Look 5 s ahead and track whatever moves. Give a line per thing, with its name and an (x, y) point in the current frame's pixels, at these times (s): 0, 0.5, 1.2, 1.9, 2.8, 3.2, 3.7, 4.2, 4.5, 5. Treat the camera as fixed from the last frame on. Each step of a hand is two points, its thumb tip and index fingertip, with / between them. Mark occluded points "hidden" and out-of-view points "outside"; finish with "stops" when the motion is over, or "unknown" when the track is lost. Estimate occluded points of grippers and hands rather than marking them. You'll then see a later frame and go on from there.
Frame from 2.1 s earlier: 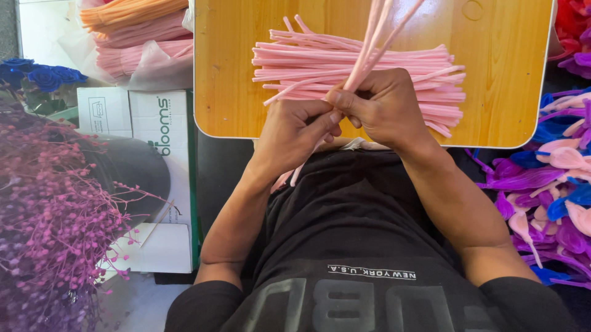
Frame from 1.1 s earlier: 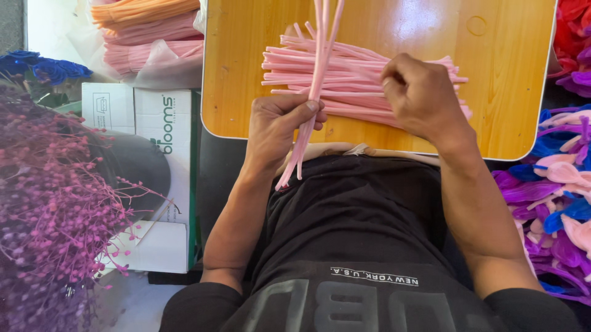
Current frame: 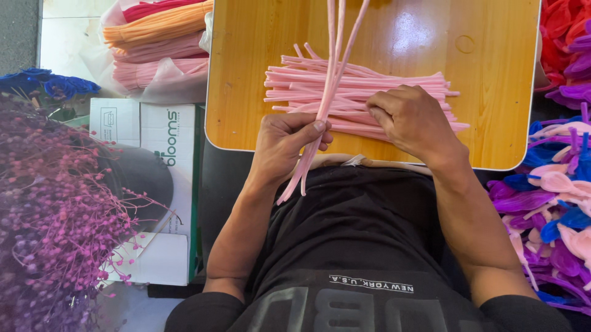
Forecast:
bunch of pink pipe cleaners: (321, 118) (325, 119) (340, 128) (336, 129) (337, 129) (342, 130) (334, 129) (327, 124) (326, 124) (326, 133)
single pink pipe cleaner: hidden hidden (334, 122) (330, 128) (331, 131) (333, 128) (333, 126) (330, 122) (329, 122) (331, 135)
left hand: (326, 125)/(330, 123) (328, 126)/(332, 124) (343, 134)/(345, 132) (339, 133)/(338, 124) (343, 130)/(341, 132) (346, 126)/(345, 125) (337, 129)/(344, 125) (333, 126)/(334, 116) (330, 126)/(333, 117) (332, 136)/(335, 127)
right hand: (374, 111)/(376, 113) (377, 102)/(379, 104) (339, 128)/(335, 121) (338, 136)/(344, 128) (339, 124)/(320, 134) (319, 144)/(309, 115) (340, 137)/(333, 131) (337, 138)/(337, 112) (336, 132)/(329, 129) (340, 147)/(337, 150)

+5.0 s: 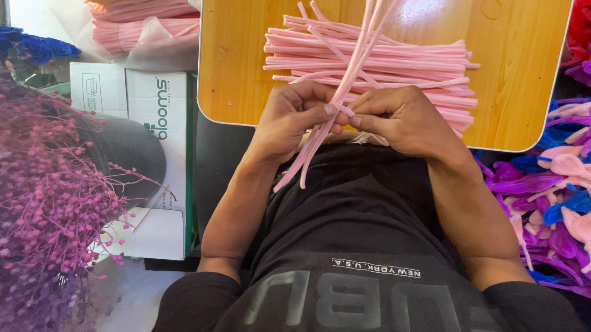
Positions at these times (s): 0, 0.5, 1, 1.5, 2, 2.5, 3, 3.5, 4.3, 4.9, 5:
bunch of pink pipe cleaners: (333, 105) (330, 99) (334, 104) (333, 109) (336, 96) (331, 90) (323, 89) (319, 83) (323, 85) (324, 97) (322, 95)
single pink pipe cleaner: (339, 107) (338, 108) (341, 115) (340, 119) (343, 104) (339, 97) (335, 101) (332, 93) (330, 90) (332, 99) (330, 97)
left hand: (341, 108)/(344, 98) (336, 101)/(334, 102) (337, 105)/(338, 108) (335, 111)/(337, 111) (341, 97)/(344, 91) (332, 89)/(339, 82) (331, 91)/(330, 89) (324, 79)/(326, 82) (330, 84)/(333, 86) (331, 100)/(330, 92) (329, 95)/(327, 93)
right hand: (348, 121)/(344, 124) (346, 124)/(348, 141) (346, 120)/(351, 141) (345, 120)/(349, 142) (344, 113)/(340, 121) (350, 117)/(348, 128) (347, 121)/(349, 132) (364, 112)/(366, 128) (325, 104)/(321, 99) (340, 100)/(338, 107) (339, 100)/(336, 104)

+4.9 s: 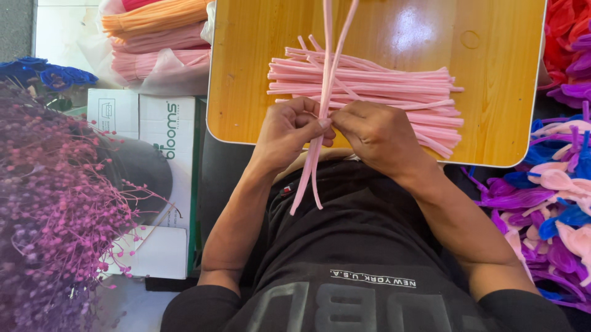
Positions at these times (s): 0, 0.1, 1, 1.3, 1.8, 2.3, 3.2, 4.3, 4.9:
bunch of pink pipe cleaners: (322, 119) (320, 117) (316, 121) (317, 122) (328, 146) (322, 134) (333, 132) (333, 123) (340, 121)
single pink pipe cleaner: (329, 121) (327, 119) (324, 120) (325, 124) (336, 150) (330, 139) (341, 137) (340, 126) (338, 119)
left hand: (328, 122)/(327, 114) (327, 117)/(325, 115) (327, 127)/(321, 121) (325, 123)/(323, 124) (331, 149)/(330, 149) (326, 135)/(324, 136) (340, 136)/(335, 134) (342, 125)/(338, 126) (346, 122)/(339, 121)
right hand: (336, 121)/(334, 127) (336, 121)/(333, 125) (336, 118)/(337, 125) (341, 127)/(340, 133) (344, 151)/(341, 158) (338, 140)/(331, 134) (340, 132)/(341, 133) (338, 129)/(342, 127) (344, 121)/(347, 127)

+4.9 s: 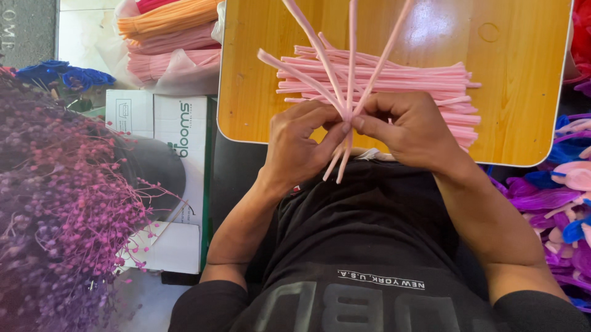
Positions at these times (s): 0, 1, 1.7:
bunch of pink pipe cleaners: (348, 120) (340, 100) (338, 103)
single pink pipe cleaner: (346, 118) (339, 99) (334, 102)
left hand: (354, 121)/(348, 121) (344, 98)/(342, 104) (347, 101)/(343, 114)
right hand: (353, 120)/(356, 126) (344, 112)/(346, 117) (340, 117)/(339, 130)

